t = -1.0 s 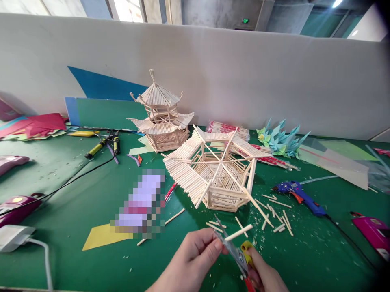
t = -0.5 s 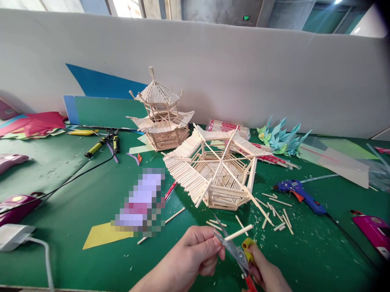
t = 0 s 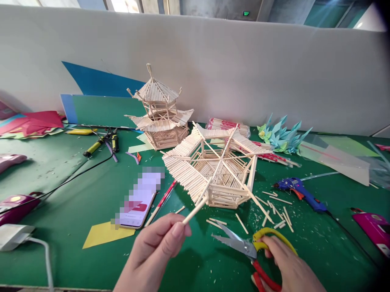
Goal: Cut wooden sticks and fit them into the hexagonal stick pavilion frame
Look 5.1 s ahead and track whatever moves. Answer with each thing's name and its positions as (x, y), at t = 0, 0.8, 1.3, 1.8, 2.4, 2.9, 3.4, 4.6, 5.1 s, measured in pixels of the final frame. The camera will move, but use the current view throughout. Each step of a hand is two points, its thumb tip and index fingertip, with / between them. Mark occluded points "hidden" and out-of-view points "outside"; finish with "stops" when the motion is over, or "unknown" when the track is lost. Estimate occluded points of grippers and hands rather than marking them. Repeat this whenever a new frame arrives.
scissors with red and yellow handles: (255, 251) (267, 228) stops
short wooden stick: (194, 212) (228, 277) hidden hidden (223, 230) (220, 232) (222, 235) (224, 235) (224, 224)
short wooden stick: hidden hidden hidden (207, 227) (205, 228) (216, 231) (219, 235) (221, 239) (221, 227)
left hand: (187, 224)/(192, 238) (228, 279)/outside unknown
right hand: (261, 271)/(257, 240) (233, 268)/(238, 278) unknown

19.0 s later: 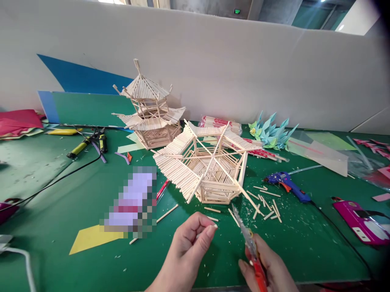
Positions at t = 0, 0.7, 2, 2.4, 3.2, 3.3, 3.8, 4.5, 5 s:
scissors with red and yellow handles: (256, 247) (278, 237) (271, 213) stops
short wooden stick: (190, 221) (190, 221) (207, 220) (206, 219) (200, 235) (203, 231) (220, 218) (221, 211) (221, 213)
short wooden stick: (214, 227) hidden hidden hidden (206, 223) stops
long wooden stick: (155, 223) (155, 223) (155, 223) (155, 223) (169, 214) (171, 230) (211, 229) (214, 228) (214, 230)
left hand: (216, 226)/(216, 236) (190, 221)/(194, 221) (206, 225)/(211, 229) (209, 219)/(213, 229) (164, 221)/(168, 231) (176, 226)/(177, 236) (216, 223)/(214, 233) (218, 222)/(221, 240) (219, 225)/(220, 240)

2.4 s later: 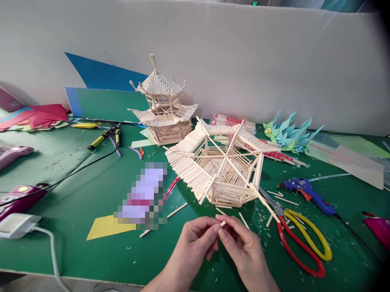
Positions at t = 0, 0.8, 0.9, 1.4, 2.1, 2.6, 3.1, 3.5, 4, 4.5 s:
short wooden stick: (222, 225) (216, 241) (219, 238) (239, 226) (240, 218) (240, 220) (241, 226) (241, 227) (240, 226) (231, 220)
long wooden stick: (165, 219) (178, 212) (181, 229) (224, 233) (227, 233) (227, 235) (227, 253) (227, 254) (228, 239) (206, 230)
left hand: (221, 221)/(224, 233) (173, 218)/(177, 228) (185, 224)/(186, 234) (228, 227)/(226, 238) (230, 226)/(232, 246) (232, 229)/(231, 246) (232, 234)/(237, 246) (234, 237)/(240, 249) (233, 236)/(237, 247) (212, 230)/(214, 235)
right hand: (222, 230)/(216, 221) (221, 232)/(220, 235) (221, 230)/(221, 233) (233, 221)/(227, 226) (230, 220)/(228, 221) (230, 220)/(228, 224) (232, 215)/(233, 226) (233, 216)/(235, 226) (233, 217)/(233, 226) (231, 223)/(226, 222)

